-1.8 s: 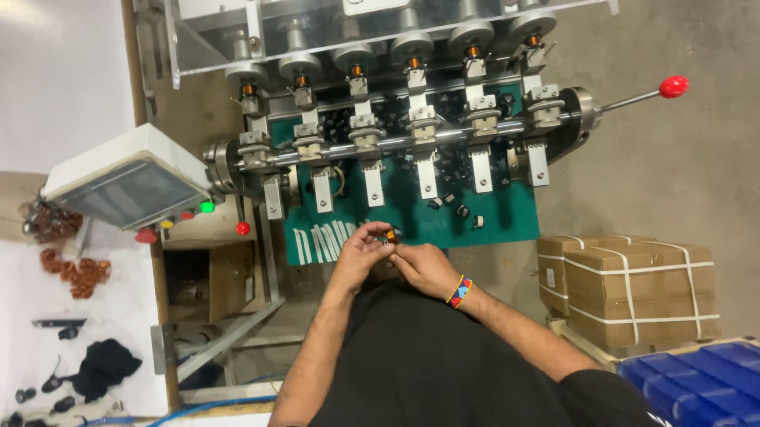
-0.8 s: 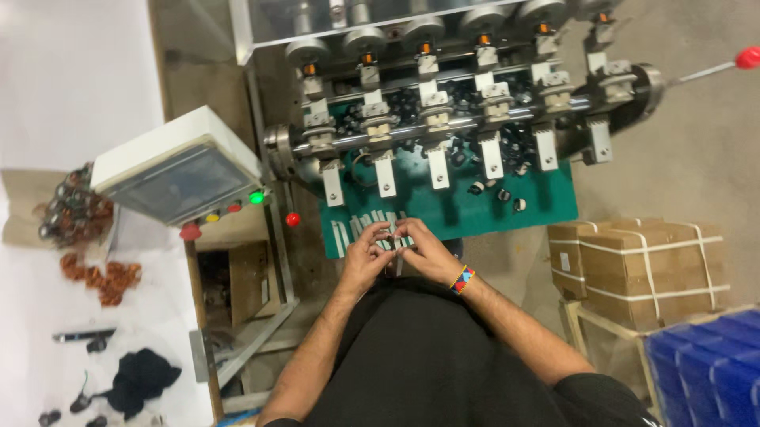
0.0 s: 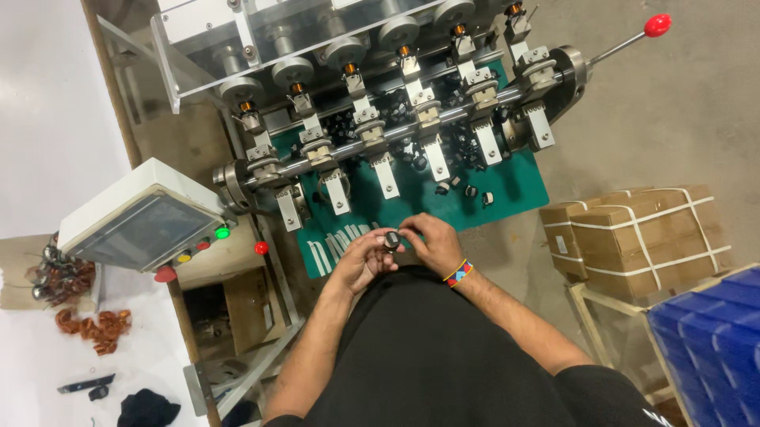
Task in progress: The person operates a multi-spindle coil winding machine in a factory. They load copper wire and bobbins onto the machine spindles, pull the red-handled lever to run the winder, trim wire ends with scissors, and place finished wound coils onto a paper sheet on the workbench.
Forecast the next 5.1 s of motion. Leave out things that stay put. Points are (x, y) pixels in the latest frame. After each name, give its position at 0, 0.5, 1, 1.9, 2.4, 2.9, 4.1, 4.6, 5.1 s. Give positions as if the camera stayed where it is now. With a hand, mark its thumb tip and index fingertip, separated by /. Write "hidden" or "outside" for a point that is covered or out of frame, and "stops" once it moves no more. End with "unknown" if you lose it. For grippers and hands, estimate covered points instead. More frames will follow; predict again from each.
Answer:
small copper-wound coil: (391, 240) (433, 231) hidden hidden hidden hidden hidden hidden hidden
white tape strip: (397, 235) (438, 230) hidden hidden hidden hidden hidden hidden hidden
handful of black bobbins: hidden hidden hidden hidden hidden hidden (370, 254) (384, 238) (453, 222)
left hand: (385, 241)/(395, 231) (435, 242)/(420, 210) (430, 206)/(418, 188) (450, 168)/(438, 143) unknown
right hand: (404, 231)/(404, 226) (443, 223)/(439, 218) (461, 216)/(459, 199) (521, 291)/(520, 290) (523, 290)/(523, 289) (523, 290)/(523, 288) (408, 163)/(405, 144) (415, 215)/(407, 207) (476, 209)/(474, 197)

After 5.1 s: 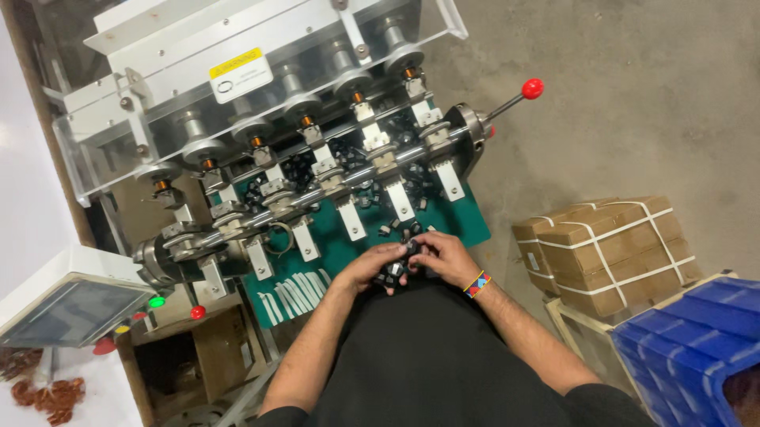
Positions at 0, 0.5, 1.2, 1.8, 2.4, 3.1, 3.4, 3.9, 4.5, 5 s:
handful of black bobbins: (393, 270) (386, 270) (417, 251) (378, 290) (371, 283) (330, 278) (339, 285) (322, 294) (313, 295) (303, 295)
black plastic bobbin: (412, 247) (456, 209) stops
black plastic bobbin: hidden hidden (431, 242) (406, 225) stops
black plastic bobbin: hidden hidden hidden hidden (374, 254) (360, 245) stops
black plastic bobbin: hidden hidden hidden hidden hidden hidden (331, 281) (313, 294) (323, 262) (314, 266)
left hand: (403, 248)/(415, 251) (400, 269)/(390, 258) (424, 253)/(419, 228) (376, 277)/(375, 268) (369, 267)/(369, 254) (346, 278)/(334, 266) (350, 289)/(341, 269) (335, 296)/(324, 279) (320, 290)/(318, 282) (319, 300)/(308, 287)
right hand: (417, 253)/(415, 241) (448, 210)/(442, 212) (429, 242)/(419, 236) (411, 224)/(404, 221) (383, 256)/(382, 250) (368, 254)/(364, 255) (356, 273)/(349, 273) (348, 275)/(344, 279) (345, 258)/(343, 255) (327, 287)/(321, 288)

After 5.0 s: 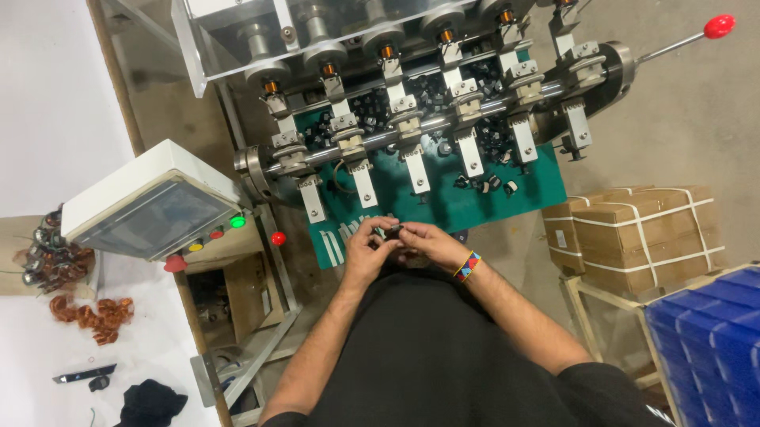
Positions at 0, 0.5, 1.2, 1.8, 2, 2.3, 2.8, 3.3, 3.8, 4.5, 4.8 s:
black plastic bobbin: (394, 230) (370, 212) (370, 212) (370, 212) (370, 212) (370, 212) (370, 212) (370, 212) hidden hidden hidden
black coils wrapped in white tape: hidden hidden hidden hidden hidden hidden hidden (463, 182) (442, 184) outside outside
left hand: (399, 240)/(389, 226) (358, 254)/(356, 246) (321, 249)/(332, 246) (337, 283)/(332, 281) (317, 296)/(315, 302) (313, 319)/(314, 330) (359, 310)/(356, 318) (377, 335)/(375, 345) (376, 341)/(373, 348) (371, 389)/(369, 378) (349, 407)/(347, 395)
right hand: (405, 229)/(394, 230) (380, 213)/(377, 210) (342, 238)/(341, 232) (407, 211)/(419, 193) (474, 175)/(501, 152) (460, 184)/(486, 160) (442, 195)/(440, 175) (460, 200)/(450, 184) (428, 186)/(429, 175) outside outside

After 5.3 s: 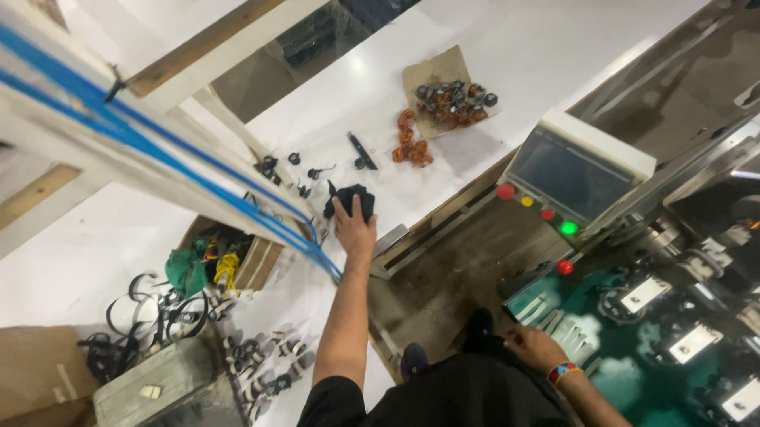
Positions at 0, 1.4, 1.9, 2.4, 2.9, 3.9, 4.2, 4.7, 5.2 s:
black utility knife: (362, 151) (458, 189) (469, 214) (446, 188) (438, 174) (437, 160) (439, 162) (433, 173) (438, 179)
copper-wound bobbin with green lead: hidden hidden (404, 103) (422, 177) (420, 163) (414, 159) (417, 151) (417, 165) (423, 177)
left hand: (377, 218)/(357, 196) (419, 132)/(423, 126) (409, 108)/(407, 98) (428, 185)/(425, 166) (427, 175)/(419, 154) (410, 167)/(411, 152) (416, 159)/(416, 139) (417, 175)/(420, 156) (419, 179)/(427, 168)
right hand: (499, 341)/(504, 330) (456, 193)/(450, 193) (471, 219)/(465, 216) (455, 182)/(453, 180) (441, 167)/(444, 162) (435, 156)/(439, 151) (435, 155)/(440, 148) (433, 167)/(445, 164) (437, 172)/(446, 159)

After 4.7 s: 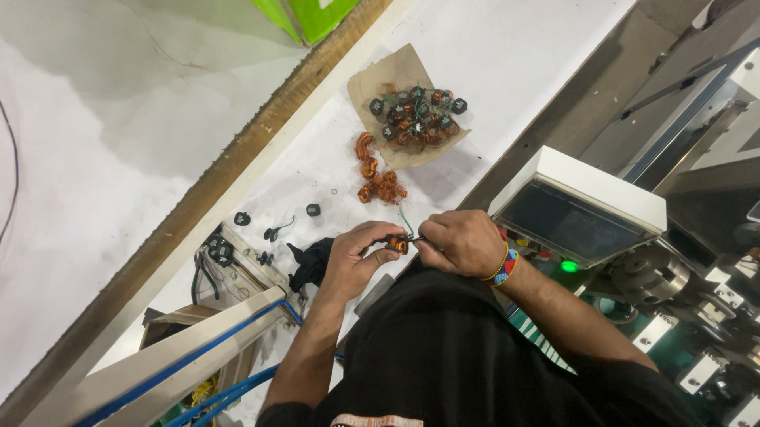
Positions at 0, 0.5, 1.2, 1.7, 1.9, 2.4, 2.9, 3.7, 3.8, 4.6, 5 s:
black utility knife: (417, 240) (424, 248) (424, 252) (424, 255) (424, 261) (410, 238) (414, 236) (425, 250) (426, 249) (412, 215) (410, 219)
copper-wound bobbin with green lead: (398, 243) (406, 249) (419, 255) (401, 249) (404, 254) (392, 238) (384, 228) (407, 254) (407, 252) (393, 214) (396, 217)
left hand: (400, 256)/(400, 231) (402, 255)/(408, 234) (417, 264)/(412, 236) (406, 263)/(403, 234) (408, 267)/(406, 237) (400, 245)/(389, 228) (393, 240)/(381, 217) (402, 265)/(407, 238) (404, 260)/(407, 233) (384, 211)/(394, 205) (387, 209)/(393, 206)
right hand: (418, 246)/(432, 238) (425, 253)/(432, 236) (415, 256)/(424, 241) (426, 261)/(431, 246) (431, 262)/(437, 247) (413, 243)/(415, 242) (417, 242)/(419, 232) (427, 256)/(437, 244) (427, 254)/(433, 242) (394, 240)/(427, 216) (396, 233)/(426, 218)

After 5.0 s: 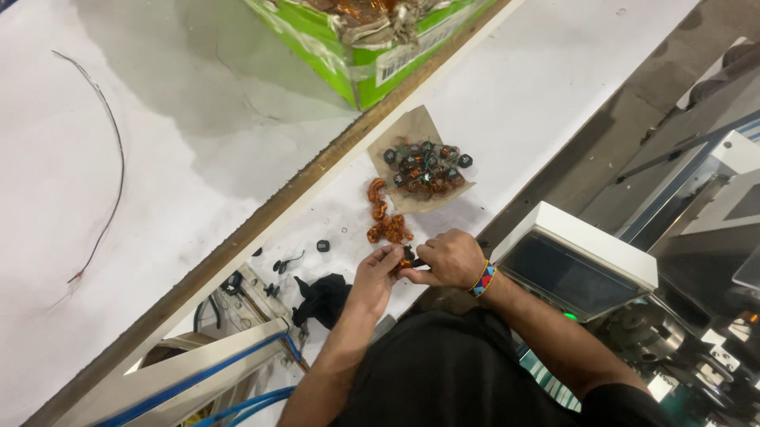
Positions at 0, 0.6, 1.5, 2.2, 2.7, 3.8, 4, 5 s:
black utility knife: (417, 262) (403, 248) (393, 222) (408, 246) (398, 250) (414, 221) (431, 214) (412, 228)
copper-wound bobbin with green lead: (403, 260) (377, 236) (372, 229) (387, 239) (364, 208) (402, 223) (417, 214) (397, 232)
left hand: (395, 251)/(400, 249) (373, 229)/(374, 222) (374, 238)/(355, 210) (377, 247)/(381, 224) (356, 209)/(356, 206) (387, 233)/(390, 219) (384, 237)/(388, 225) (386, 235)/(384, 235)
right hand: (404, 274)/(432, 262) (391, 258)/(411, 244) (394, 231)/(393, 217) (391, 266)/(403, 240) (385, 259)/(407, 247) (401, 235)/(402, 220) (416, 217)/(418, 206) (398, 236)/(401, 226)

